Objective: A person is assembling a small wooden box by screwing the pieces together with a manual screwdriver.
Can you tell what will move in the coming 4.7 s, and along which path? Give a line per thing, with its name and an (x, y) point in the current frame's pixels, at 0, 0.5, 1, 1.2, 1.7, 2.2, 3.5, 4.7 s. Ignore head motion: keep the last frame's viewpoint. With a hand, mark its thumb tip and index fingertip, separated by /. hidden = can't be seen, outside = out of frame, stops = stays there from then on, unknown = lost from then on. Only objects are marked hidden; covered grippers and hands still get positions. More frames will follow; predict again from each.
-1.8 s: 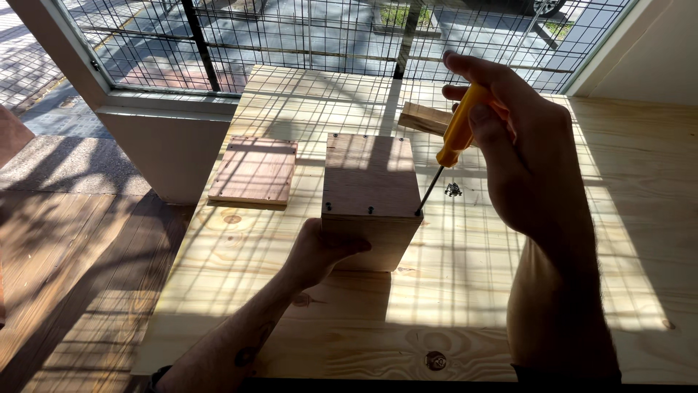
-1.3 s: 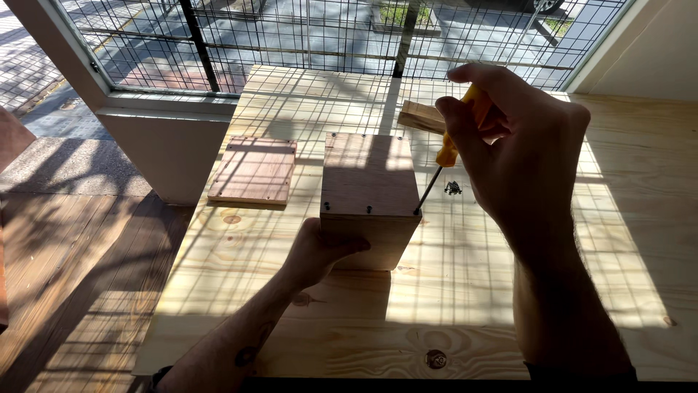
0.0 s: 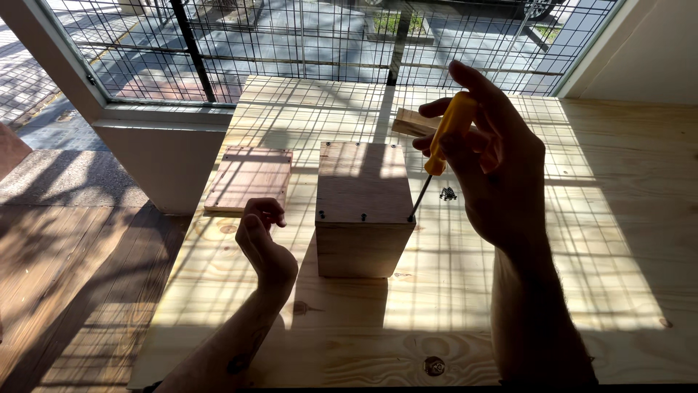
yellow-handled screwdriver: (441, 155) (476, 170) hidden hidden hidden (331, 179) (352, 168) (387, 141)
small wooden box: (363, 207) (363, 207) (354, 203) (354, 203) (356, 203) (369, 205) (369, 205) (382, 206)
left hand: (248, 214)/(283, 217) (487, 104)/(504, 88) (476, 93)/(473, 139) (449, 77)/(448, 124) (456, 88)/(443, 139) (248, 114)/(293, 146) (344, 103)/(368, 118) (391, 105)/(410, 87)
right hand: (444, 131)/(455, 70) (442, 157)/(445, 161) (365, 243)/(379, 242) (374, 233)/(400, 236) (370, 236)/(394, 180) (375, 237)/(386, 185) stops

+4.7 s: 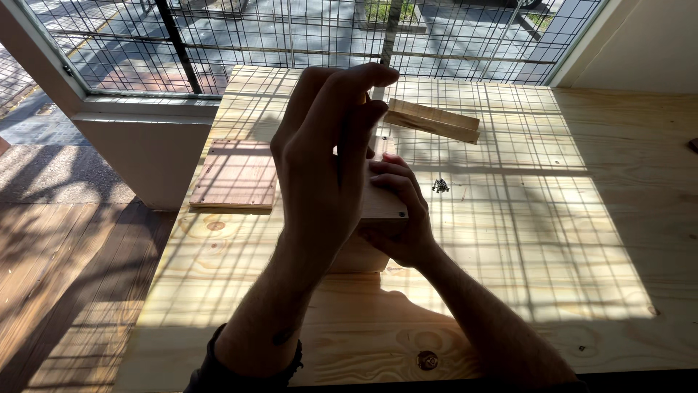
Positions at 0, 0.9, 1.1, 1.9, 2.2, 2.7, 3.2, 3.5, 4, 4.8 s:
yellow-handled screwdriver: (366, 136) (349, 145) (348, 145) (355, 140) (353, 142) (347, 144) (346, 146) (343, 152) (362, 161) (363, 161)
small wooden box: (364, 205) (356, 204) (354, 205) (356, 205) (356, 204) (356, 204) (356, 205) (352, 204) (349, 211) (367, 224)
left hand: (370, 97)/(390, 78) (385, 107)/(357, 69) (357, 99)/(352, 35) (350, 86)/(368, 61) (365, 100)/(362, 65) (375, 107)/(354, 64) (368, 100)/(346, 64) (348, 116)/(359, 83) (386, 72)/(419, 44) (368, 76)/(401, 92)

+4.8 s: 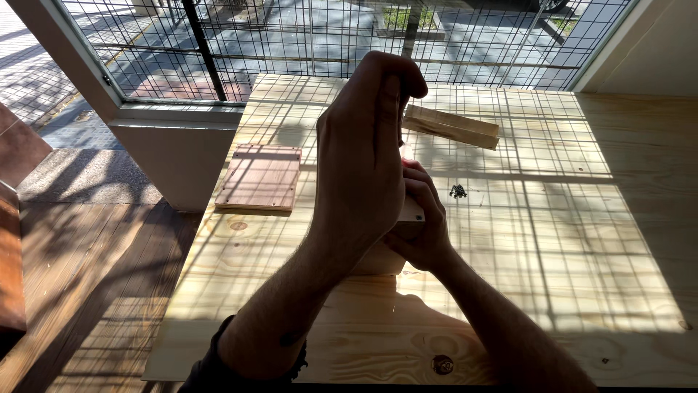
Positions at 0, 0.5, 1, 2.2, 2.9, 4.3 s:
yellow-handled screwdriver: (382, 160) (383, 160) (381, 159) (365, 154) hidden (278, 167)
small wooden box: (384, 224) (370, 209) (367, 209) (368, 206) (374, 223) (369, 204)
left hand: (389, 81)/(420, 96) (420, 43)/(429, 98) (415, 41)/(402, 99) (369, 46)/(375, 110) (438, 80)/(429, 133) (179, 77)/(238, 128)

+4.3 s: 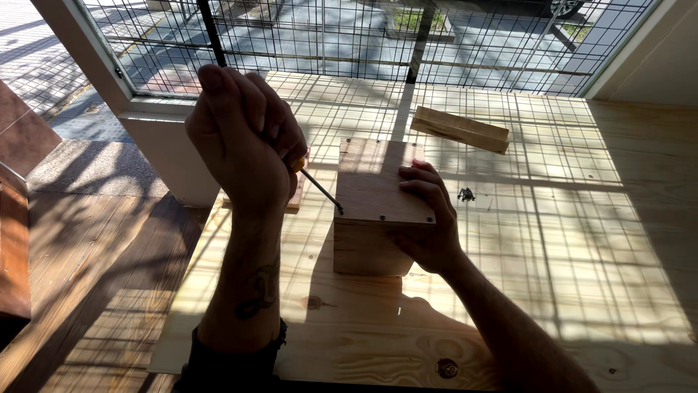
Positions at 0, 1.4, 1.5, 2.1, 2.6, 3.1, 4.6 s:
yellow-handled screwdriver: (296, 164) (310, 138) (318, 132) (303, 142) (308, 148) (302, 145) (333, 171)
left hand: (204, 72)/(257, 124) (307, 88)/(282, 64) (364, 104)/(307, 76) (284, 121)/(293, 121) (278, 82)/(317, 118) (251, 67)/(295, 100) (307, 82)/(339, 127)

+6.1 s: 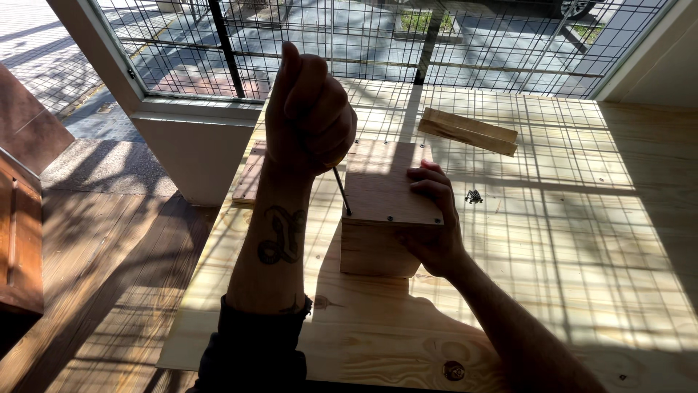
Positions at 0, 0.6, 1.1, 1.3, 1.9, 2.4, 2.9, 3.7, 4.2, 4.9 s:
yellow-handled screwdriver: (332, 164) (342, 165) (343, 158) (340, 157) (346, 160) (358, 164) (338, 168) (354, 179) (359, 128) (539, 141)
left hand: (290, 47)/(295, 110) (325, 60)/(324, 122) (317, 67)/(340, 125) (322, 40)/(319, 106) (355, 44)/(347, 100) (385, 69)/(363, 122) (315, 62)/(333, 101) (359, 115)/(371, 133) (357, 126)/(343, 106) (361, 113)/(367, 156)
right hand: (398, 234)/(411, 189) (397, 232)/(411, 189) (391, 236)/(410, 187) (398, 233)/(412, 187) (399, 234)/(412, 188) (398, 234)/(412, 188) (398, 232)/(412, 189) (401, 233)/(415, 189) (433, 174)/(434, 115) (528, 152)/(528, 136)

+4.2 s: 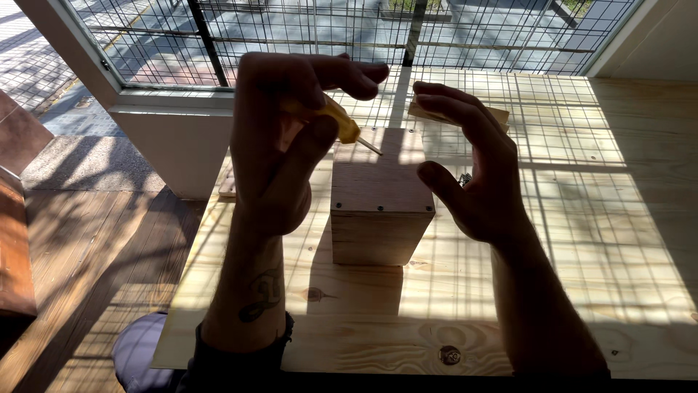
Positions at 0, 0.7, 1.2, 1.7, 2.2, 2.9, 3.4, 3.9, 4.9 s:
yellow-handled screwdriver: (334, 120) (530, 123) (458, 155) (424, 187) (423, 187) (436, 169) (428, 180) (479, 124) (484, 145)
small wooden box: (378, 196) (378, 196) (378, 196) (378, 196) (375, 199) (371, 211) (371, 219) (377, 227) (371, 211)
left hand: (331, 118)/(315, 96) (340, 101)/(350, 147) (352, 128)/(338, 116) (352, 115)/(342, 119) (344, 250)/(343, 255) (344, 186)/(354, 202) (359, 299)/(368, 266) (353, 230)/(365, 219) (357, 241)/(356, 239)
right hand: (420, 165)/(419, 101) (518, 134)/(518, 118) (430, 163)/(442, 162) (415, 201)/(405, 182) (412, 202)/(402, 182) (417, 184)/(405, 161) (412, 194)/(401, 175) (460, 136)/(470, 107) (482, 133)/(517, 73)

